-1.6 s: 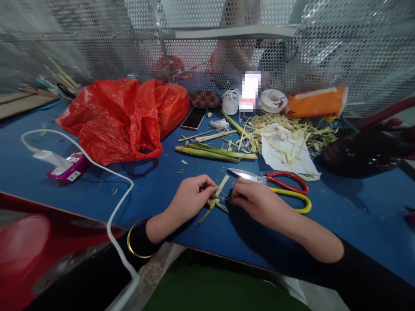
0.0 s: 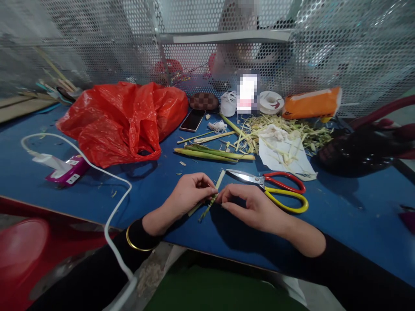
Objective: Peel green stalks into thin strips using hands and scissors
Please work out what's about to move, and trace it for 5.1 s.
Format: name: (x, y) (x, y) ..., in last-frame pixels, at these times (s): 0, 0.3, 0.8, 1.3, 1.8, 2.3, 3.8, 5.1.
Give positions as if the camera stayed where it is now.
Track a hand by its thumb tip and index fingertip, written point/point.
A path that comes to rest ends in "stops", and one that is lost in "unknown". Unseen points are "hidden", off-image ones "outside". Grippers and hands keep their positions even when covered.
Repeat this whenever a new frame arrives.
small woven leaf piece: (213, 198) (216, 201) (217, 201) (220, 208) (220, 200) (219, 199) (214, 195) (254, 148)
left hand: (219, 191)/(214, 190) (219, 197)/(217, 197) (214, 193)/(216, 194) (219, 195)/(218, 197) (218, 193)/(217, 196) (215, 192)/(217, 196) (206, 183)/(207, 186) (265, 153)/(260, 154)
right hand: (226, 205)/(225, 210) (228, 189)/(221, 181) (226, 193)/(218, 188) (226, 193)/(215, 190) (229, 189)/(225, 192) (227, 189)/(227, 193) (230, 192)/(234, 202) (268, 139)/(264, 150)

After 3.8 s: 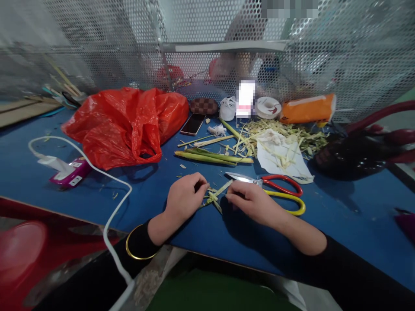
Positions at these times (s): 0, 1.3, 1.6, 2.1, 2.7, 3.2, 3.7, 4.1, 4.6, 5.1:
small woven leaf piece: (213, 197) (252, 151) (251, 155) (251, 158) (250, 157) (250, 161) (237, 162) (233, 158) (233, 154) (240, 162)
red and yellow scissors: (259, 182) (259, 182) (259, 182) (259, 182) (259, 182) (259, 182) (257, 181) (258, 186) (270, 173) (267, 176)
left hand: (206, 185)/(206, 188) (262, 156)/(258, 157) (254, 153)/(252, 159) (255, 164)/(257, 164) (257, 165)/(256, 163) (258, 152)/(257, 164) (245, 153)/(242, 156) (241, 149)/(238, 153) (239, 147)/(235, 152) (245, 159)/(248, 163)
right hand: (229, 195)/(233, 204) (265, 143)/(262, 153) (272, 140)/(271, 150) (270, 140)/(269, 150) (269, 141)/(268, 152) (265, 143)/(264, 153) (278, 183)/(274, 180) (284, 197)/(259, 175) (277, 193)/(268, 170) (272, 191)/(263, 177)

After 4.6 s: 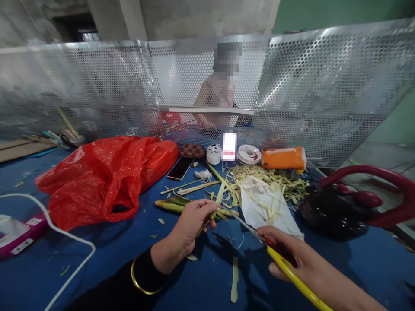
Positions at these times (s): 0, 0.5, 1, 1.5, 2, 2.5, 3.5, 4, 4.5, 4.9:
small woven leaf piece: (215, 213) (223, 223) (226, 224) (228, 220) (241, 233) (249, 239) (245, 240) (242, 234) (232, 217) (215, 200)
red and yellow scissors: (258, 235) (256, 240) (258, 236) (275, 223) (264, 231) (267, 227) (273, 227) (275, 225) (280, 226) (265, 249)
left hand: (221, 205)/(218, 210) (228, 220)/(231, 225) (233, 218)/(232, 221) (226, 214)/(224, 215) (244, 232)/(236, 233) (247, 236)/(244, 228) (248, 237)/(245, 247) (250, 240)/(249, 240) (237, 221)/(237, 220) (218, 199)/(215, 198)
right hand: (267, 270)/(255, 233) (261, 268)/(250, 244) (260, 260)/(251, 237) (264, 242)/(265, 222) (246, 242)/(250, 227) (250, 247)/(251, 236) (260, 243)/(261, 226) (262, 236)/(262, 224) (273, 238)/(265, 218) (285, 272)/(255, 251)

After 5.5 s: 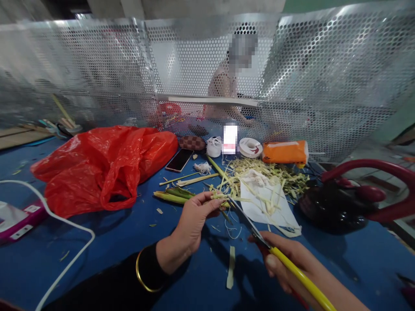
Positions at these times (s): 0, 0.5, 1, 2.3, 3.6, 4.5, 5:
small woven leaf piece: (219, 195) (220, 197) (220, 197) (224, 204) (228, 210) (229, 209) (234, 210)
red and yellow scissors: (261, 239) (261, 239) (263, 241) (255, 243) (264, 235) (270, 229) (255, 235)
left hand: (224, 200)/(221, 197) (224, 199)/(221, 196) (223, 199)/(221, 196) (227, 206)/(221, 207) (228, 209)/(230, 217) (227, 202)/(230, 210) (234, 213)/(231, 205)
right hand: (262, 252)/(254, 258) (259, 252)/(259, 262) (260, 256)/(253, 255) (250, 259)/(247, 245) (263, 268)/(246, 229) (262, 241)/(259, 222) (266, 246)/(259, 231)

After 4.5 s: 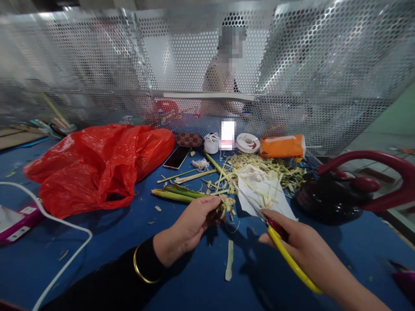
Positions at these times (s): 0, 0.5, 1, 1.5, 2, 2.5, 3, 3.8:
small woven leaf piece: (226, 204) (231, 205) (239, 219) (237, 218) (233, 213) (233, 216) (236, 199) hidden
red and yellow scissors: (267, 222) (252, 229) (250, 246) (250, 246) (250, 246) (250, 246) (250, 246) (245, 233)
left hand: (224, 198)/(227, 205) (231, 208)/(228, 200) (236, 222)/(239, 222) (241, 221)/(235, 222) (236, 214)/(232, 215) (237, 222)/(232, 224) (227, 204)/(223, 200) (241, 244)/(240, 249)
right hand: (259, 234)/(256, 216) (263, 239)/(256, 225) (245, 216)/(244, 220) (238, 209)/(241, 218) (226, 222)/(233, 235) (232, 228)/(244, 244) (236, 208)/(238, 220) (256, 237)/(254, 233)

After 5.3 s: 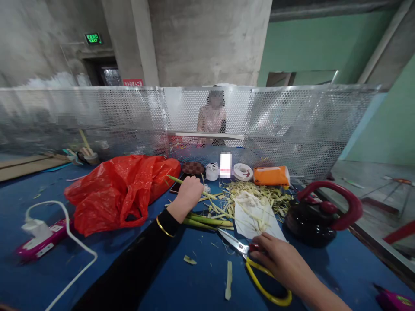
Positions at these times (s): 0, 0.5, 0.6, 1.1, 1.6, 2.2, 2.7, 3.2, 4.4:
pale green stalk: (192, 187) (207, 194) (209, 193) (201, 181) (212, 193) (219, 203) (222, 208) (226, 216) (226, 194)
long thin leaf strip: hidden hidden hidden (205, 237) (202, 220) hidden hidden hidden hidden
left hand: (198, 188)/(199, 193) (210, 195)/(211, 197) (211, 196)/(212, 197) (203, 183)/(205, 181) (212, 195)/(216, 194) (228, 200)/(228, 199) (231, 204)/(226, 204) (231, 205)/(234, 206) (226, 196)/(221, 197)
right hand: (255, 251)/(253, 251) (221, 213)/(221, 210) (222, 212)/(220, 214) (264, 189)/(257, 190) (220, 216)/(218, 219) (235, 189)/(232, 191) (230, 194)/(234, 201) (230, 196)/(231, 197) (236, 189)/(240, 191)

